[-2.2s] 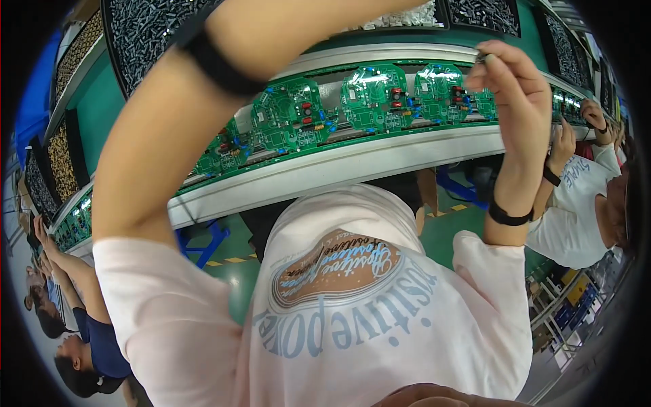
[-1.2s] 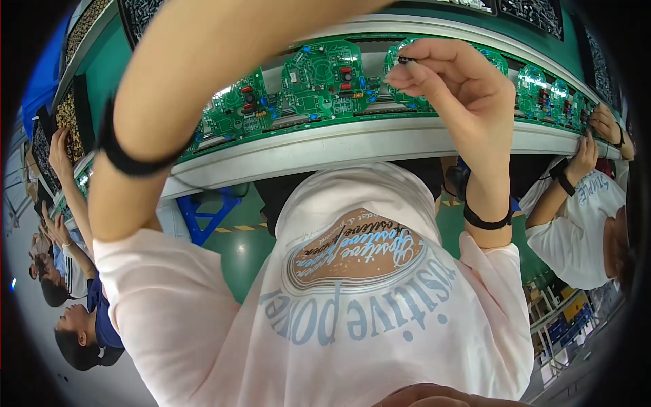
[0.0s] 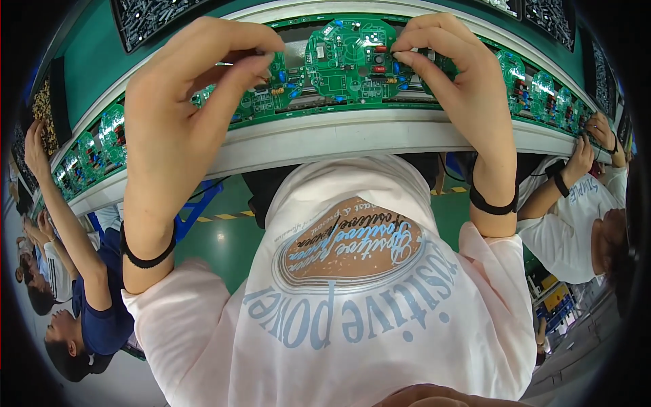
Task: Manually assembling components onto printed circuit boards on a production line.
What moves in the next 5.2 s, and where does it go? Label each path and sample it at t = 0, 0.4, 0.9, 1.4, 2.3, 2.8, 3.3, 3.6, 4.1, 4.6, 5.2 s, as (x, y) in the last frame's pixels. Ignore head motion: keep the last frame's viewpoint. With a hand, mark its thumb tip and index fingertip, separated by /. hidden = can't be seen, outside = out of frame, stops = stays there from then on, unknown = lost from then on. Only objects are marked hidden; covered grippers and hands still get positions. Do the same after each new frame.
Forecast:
left hand: (251, 68)/(268, 49) (255, 64)/(269, 49) (255, 59)/(280, 52) (271, 40)/(275, 22) (273, 52)/(270, 42) (281, 52)/(280, 39) (299, 60)/(293, 45) unknown
right hand: (407, 58)/(404, 46) (408, 56)/(404, 45) (414, 60)/(408, 47) (431, 56)/(427, 42) (452, 54)/(449, 43) (457, 53)/(454, 41) (461, 54)/(457, 41) (458, 48)/(455, 37) (470, 25)/(464, 9) outside (389, 8)/outside

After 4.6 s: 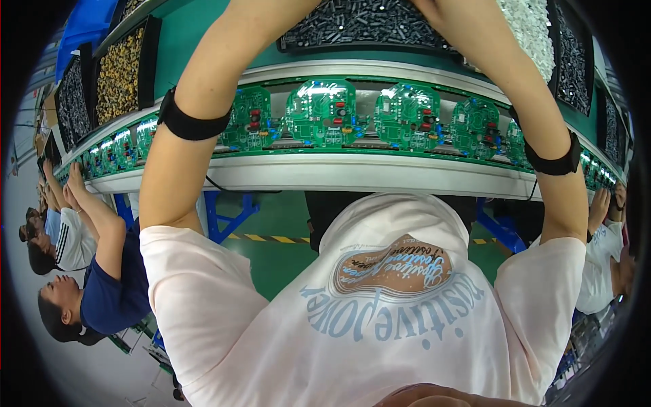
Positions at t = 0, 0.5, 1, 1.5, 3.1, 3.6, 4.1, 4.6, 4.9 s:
small black capacitor: hidden (434, 90) (403, 77) (390, 76) hidden hidden hidden hidden hidden
left hand: outside (304, 65)/(313, 53) (294, 89)/(315, 78) (291, 86)/(299, 75) (295, 88)/(290, 82) outside outside outside outside
right hand: outside (445, 87)/(429, 73) (415, 82)/(406, 72) (401, 79)/(398, 70) unknown

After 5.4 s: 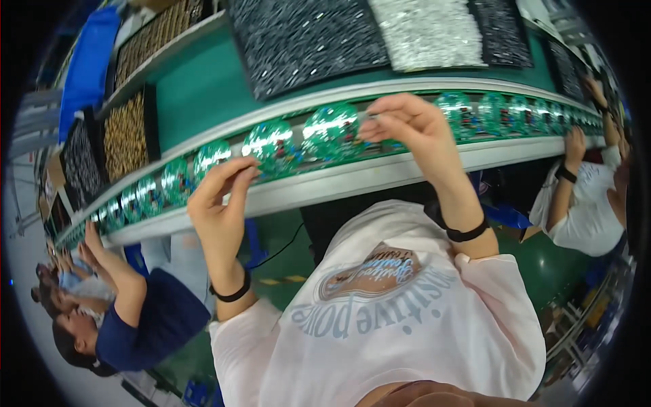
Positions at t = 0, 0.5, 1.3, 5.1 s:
small black capacitor: (368, 117) (342, 145) (346, 157) hidden
small black capacitor: (256, 169) (264, 180) (276, 176) hidden
left hand: (250, 169)/(251, 159) (261, 186)/(259, 174) (272, 182)/(273, 168) unknown
right hand: (382, 117)/(368, 107) (360, 146)/(351, 139) (359, 157)/(351, 150) (435, 114)/(426, 101)

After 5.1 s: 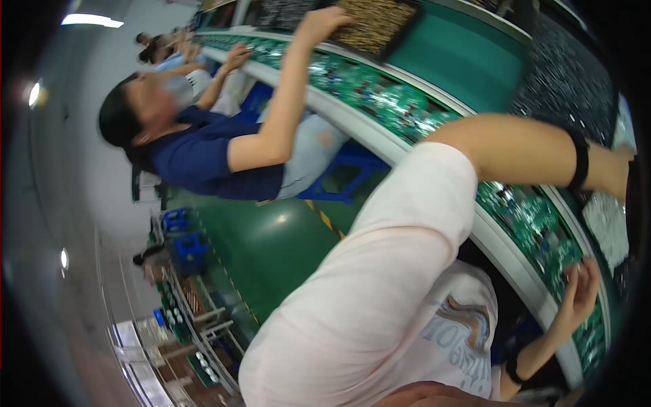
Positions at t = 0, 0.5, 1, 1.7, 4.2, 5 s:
small white connector: hidden (541, 223) (523, 201) (531, 207) hidden hidden
right hand: (575, 270)/(580, 255) (542, 232)/(546, 221) (523, 209)/(528, 201) (530, 213)/(535, 207) (602, 271)/(609, 256) (541, 259)/(544, 248)

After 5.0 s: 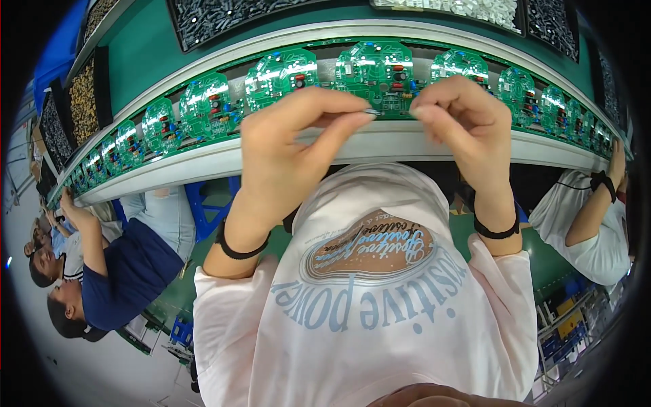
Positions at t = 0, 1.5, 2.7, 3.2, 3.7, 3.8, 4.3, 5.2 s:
small black capacitor: (370, 112) hidden (328, 85) (312, 99) (302, 94) (300, 90) (292, 77) hidden
left hand: (360, 121)/(361, 107) (323, 82)/(333, 65) (314, 87)/(318, 73) (301, 103)/(300, 89) (287, 98)/(302, 81) (285, 96)/(300, 78) (282, 78)/(292, 63) (322, 61)/(327, 49)
right hand: (419, 113)/(411, 96) (422, 75)/(423, 65) (421, 75)/(424, 68) (421, 76)/(412, 63) (424, 71)/(420, 59) (424, 72)/(420, 59) (419, 89)/(416, 76) (412, 73)/(409, 62)

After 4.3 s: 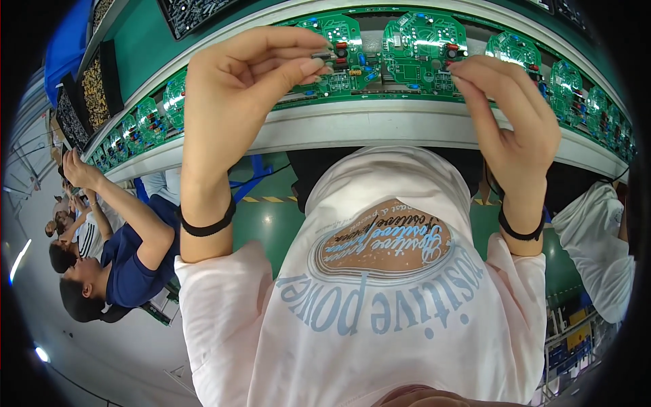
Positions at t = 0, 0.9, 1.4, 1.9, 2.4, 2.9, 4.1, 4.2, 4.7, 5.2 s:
left hand: (312, 58)/(323, 42) (356, 41)/(362, 29) (357, 41)/(365, 27) (386, 46)/(394, 32) (398, 53)/(414, 40) unknown
right hand: (460, 79)/(459, 66) (454, 61)/(452, 49) (445, 63)/(443, 49) (424, 87)/(417, 71) (429, 85)/(423, 69) (434, 82)/(427, 69) unknown

